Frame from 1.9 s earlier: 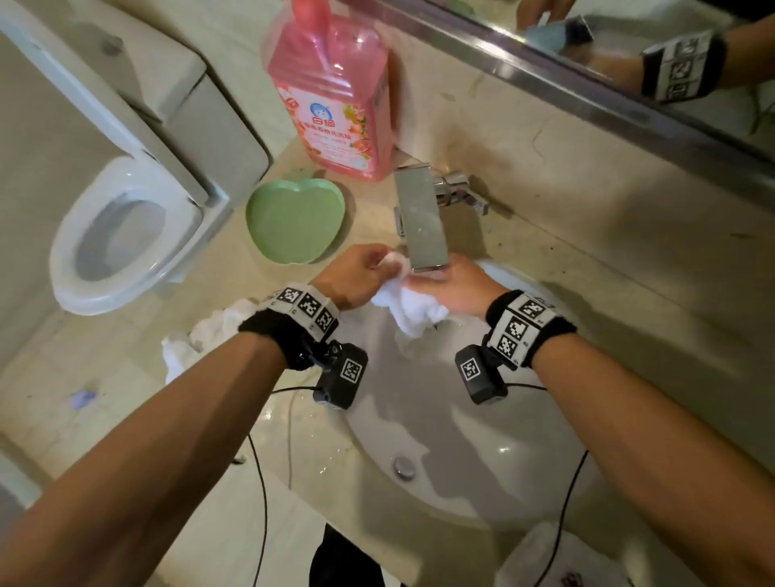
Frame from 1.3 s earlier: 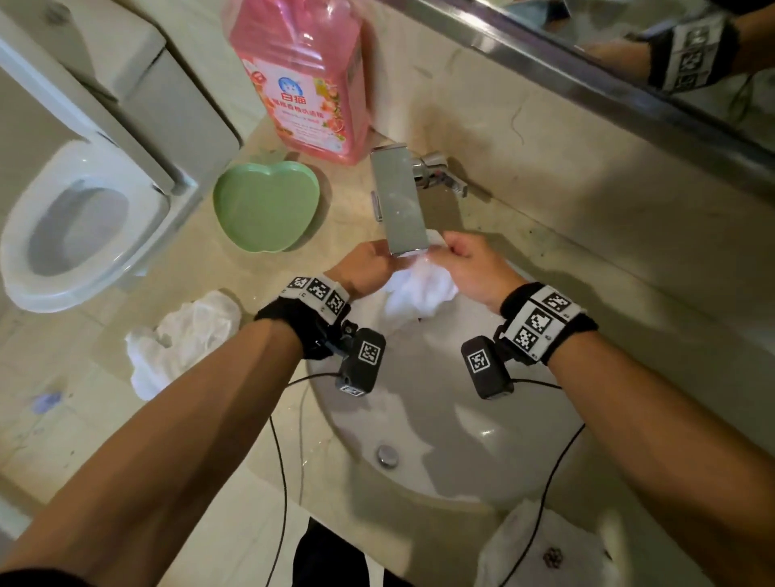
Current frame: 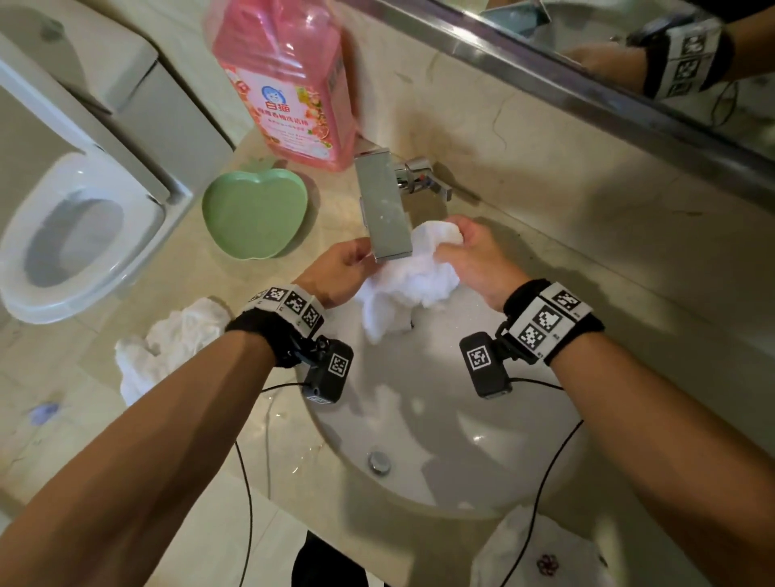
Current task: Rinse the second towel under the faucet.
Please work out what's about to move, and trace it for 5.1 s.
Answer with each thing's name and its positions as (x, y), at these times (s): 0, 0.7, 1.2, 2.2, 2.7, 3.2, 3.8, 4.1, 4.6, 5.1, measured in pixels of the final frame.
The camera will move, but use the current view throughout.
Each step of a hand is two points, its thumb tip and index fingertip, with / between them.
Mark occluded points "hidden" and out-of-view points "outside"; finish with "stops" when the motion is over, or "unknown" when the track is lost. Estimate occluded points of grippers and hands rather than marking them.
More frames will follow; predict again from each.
white towel with flower emblem: (409, 278) (408, 304) (404, 303) (414, 287) (423, 276) (387, 292) (421, 287) (408, 286) (394, 289) (413, 279)
left hand: (383, 256)/(397, 253) (399, 268)/(409, 264) (401, 264)/(403, 252) (390, 268)/(388, 265) (402, 281)/(402, 275) (368, 274)/(381, 270) (424, 279)/(426, 260) (384, 265)/(394, 257) (378, 283)/(377, 281) (391, 281)/(400, 268)
right hand: (428, 251)/(424, 232) (397, 280)/(416, 281) (397, 272)/(406, 278) (420, 262)/(425, 242) (440, 228)/(436, 237) (388, 274)/(386, 261) (428, 265)/(432, 263) (412, 269)/(415, 249) (397, 245)/(387, 244) (420, 247)/(433, 266)

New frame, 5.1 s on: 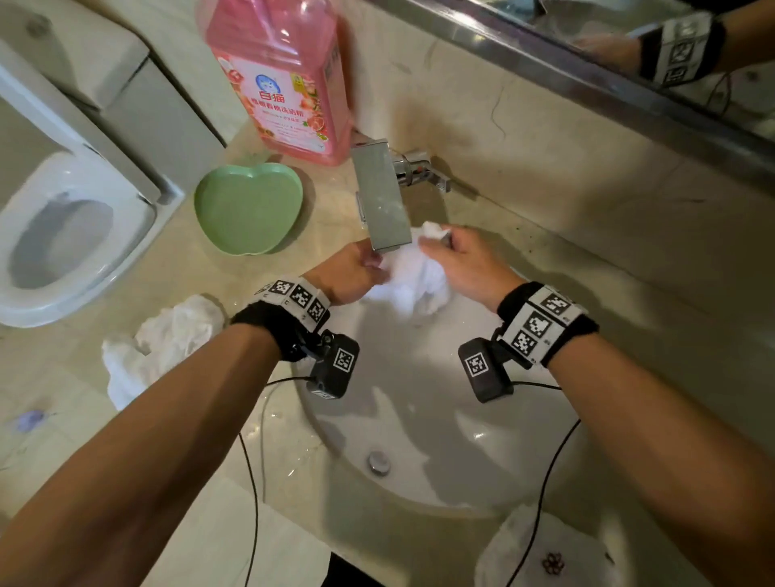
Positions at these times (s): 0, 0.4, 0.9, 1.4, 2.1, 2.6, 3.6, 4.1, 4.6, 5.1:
white towel with flower emblem: (412, 274) (392, 277) (407, 270) (400, 274) (383, 292) (394, 279) (401, 302) (408, 309) (381, 299) (411, 293)
left hand: (389, 275)/(398, 262) (370, 246)/(371, 255) (371, 264)/(375, 264) (356, 224)/(358, 243) (350, 256)/(348, 275) (382, 279)/(391, 274) (351, 294)/(336, 278) (351, 314)/(357, 306) (319, 268)/(312, 255) (378, 271)/(376, 280)
right hand: (419, 241)/(431, 261) (397, 267)/(406, 244) (414, 233)/(415, 243) (434, 260)/(432, 254) (398, 280)/(409, 272) (403, 286)/(400, 261) (451, 254)/(432, 254) (442, 258)/(423, 255) (437, 258)/(418, 259) (464, 258)/(455, 262)

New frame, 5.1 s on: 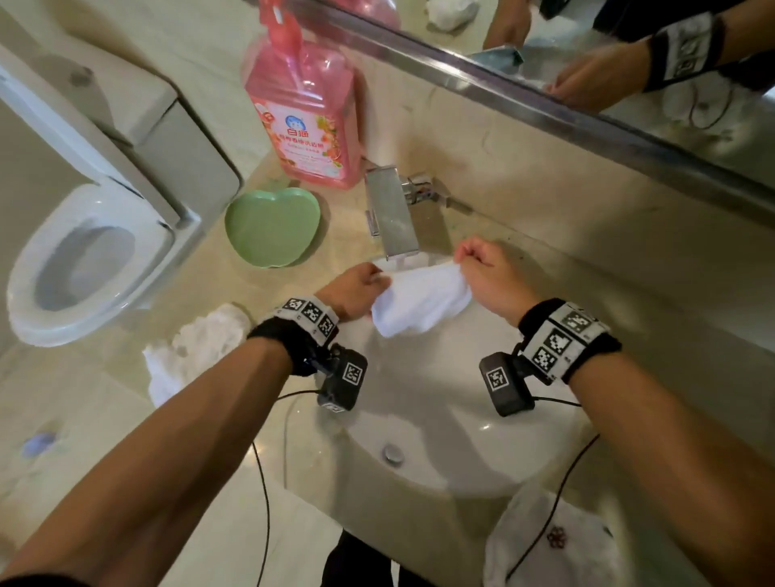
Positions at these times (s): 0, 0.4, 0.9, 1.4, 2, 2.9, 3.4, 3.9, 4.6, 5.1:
white towel with flower emblem: (419, 295) (405, 284) (385, 290) (421, 287) (400, 299) (400, 280) (361, 296) (412, 286) (386, 283) (398, 289)
left hand: (389, 278)/(387, 285) (378, 252)/(381, 259) (357, 298)/(350, 276) (401, 266)/(405, 257) (380, 275)/(365, 272) (372, 253)/(369, 260) (326, 263)/(323, 279) (384, 258)/(382, 263) (373, 250)/(364, 266) (376, 286)/(391, 271)
right hand: (464, 263)/(457, 266) (437, 280)/(429, 273) (398, 258)/(391, 261) (442, 289)/(437, 279) (421, 298)/(417, 279) (429, 273)/(428, 259) (382, 274)/(413, 282) (432, 250)/(454, 271) (404, 262)/(397, 257) (403, 272)/(391, 253)

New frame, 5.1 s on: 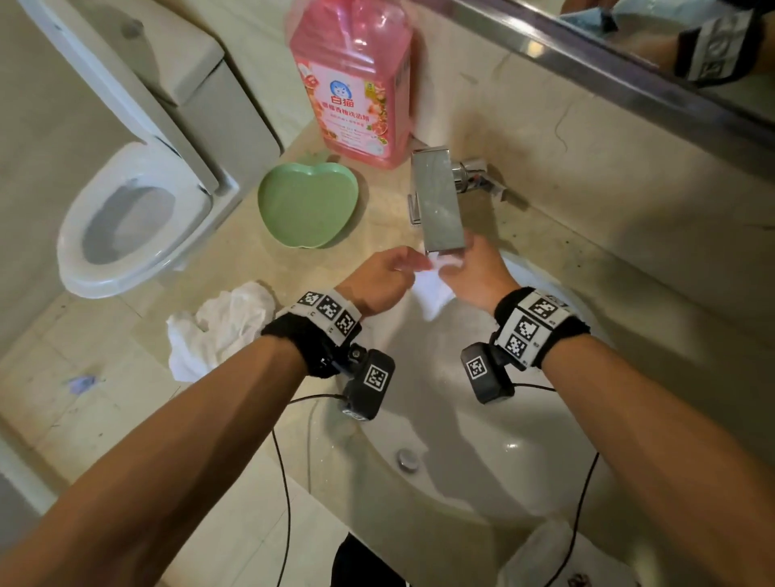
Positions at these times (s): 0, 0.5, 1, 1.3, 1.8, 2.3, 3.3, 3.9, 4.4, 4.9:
white towel with flower emblem: (434, 287) (465, 283) (438, 280) (444, 281) (444, 275) (412, 286) (435, 279) (403, 274) (434, 286) (462, 277)
left hand: (410, 281)/(428, 266) (439, 287)/(441, 266) (421, 278)/(424, 253) (425, 272)/(413, 268) (445, 289)/(441, 266) (423, 292)/(414, 269) (418, 255)/(405, 263) (387, 257)/(369, 263) (430, 287)/(425, 253) (450, 283)/(449, 267)
right hand: (441, 268)/(430, 245) (487, 295)/(478, 272) (426, 313)/(430, 288) (450, 290)/(455, 282) (453, 288)/(454, 256) (421, 282)/(410, 252) (447, 277)/(475, 267) (413, 286)/(424, 281) (448, 273)/(438, 254) (474, 292)/(464, 272)

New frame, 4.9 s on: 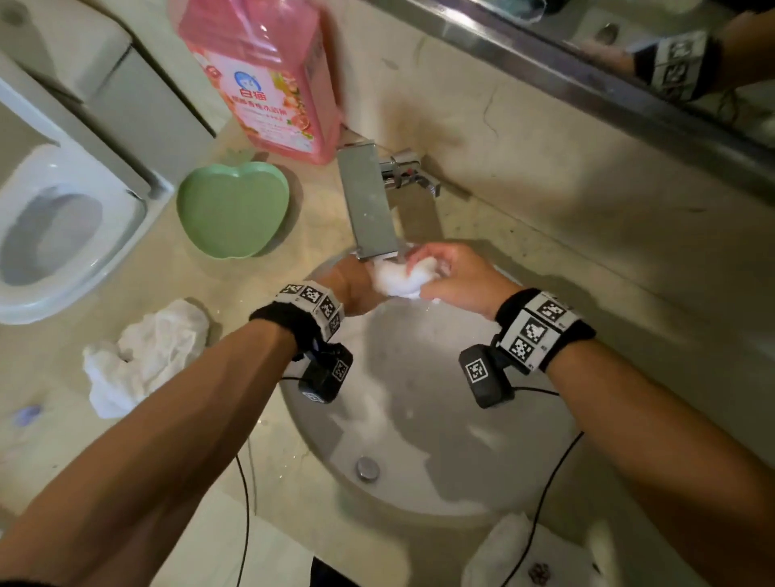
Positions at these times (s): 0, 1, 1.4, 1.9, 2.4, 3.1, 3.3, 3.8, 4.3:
white towel with flower emblem: (406, 277) (393, 276) (379, 279) (374, 276) (388, 280) (373, 293) (358, 291) (368, 290) (400, 274)
left hand: (396, 283)/(395, 265) (383, 284)/(370, 273) (381, 291)/(373, 256) (373, 286)/(360, 271) (367, 258)/(358, 242) (325, 290)/(352, 285) (337, 303)/(328, 288) (329, 311)/(340, 275) (405, 270)/(393, 268)
right hand: (416, 294)/(404, 274) (400, 289)/(404, 278) (385, 291)/(358, 264) (370, 295)/(377, 258) (408, 281)/(412, 266) (420, 271)/(388, 273) (401, 290)/(368, 276) (402, 280)/(402, 277) (404, 299)/(414, 274)

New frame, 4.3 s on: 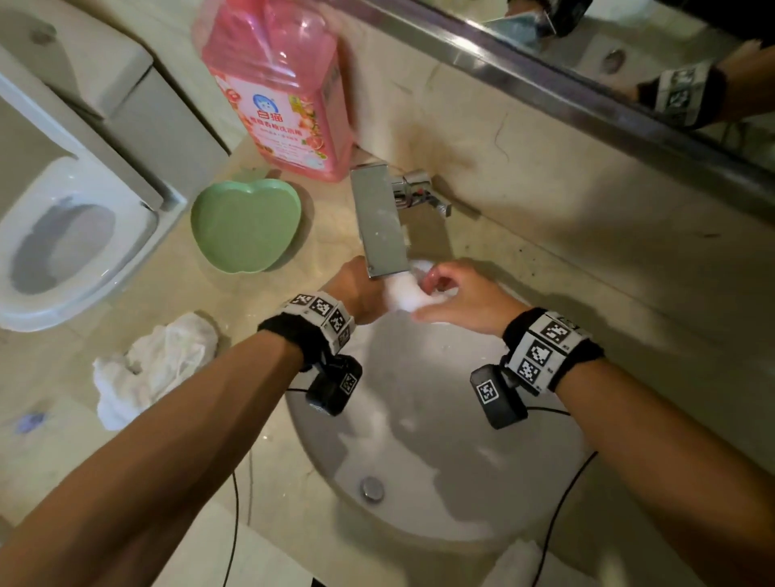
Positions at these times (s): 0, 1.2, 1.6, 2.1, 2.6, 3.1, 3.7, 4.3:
white towel with flower emblem: (409, 292) (414, 284) (363, 307) (363, 310) (397, 309) (399, 307) (365, 297) (377, 312)
left hand: (414, 288)/(401, 286) (395, 294)/(394, 266) (358, 314)/(356, 268) (352, 308)/(355, 287) (382, 294)/(383, 281) (372, 327)/(363, 313) (341, 262)/(340, 289) (353, 259)/(367, 259)
right hand: (413, 317)/(423, 292) (401, 307)/(409, 274) (377, 313)/(375, 303) (381, 316)/(377, 306) (407, 296)/(405, 279) (412, 275)/(419, 269) (394, 284)/(392, 288) (384, 324)/(390, 299)

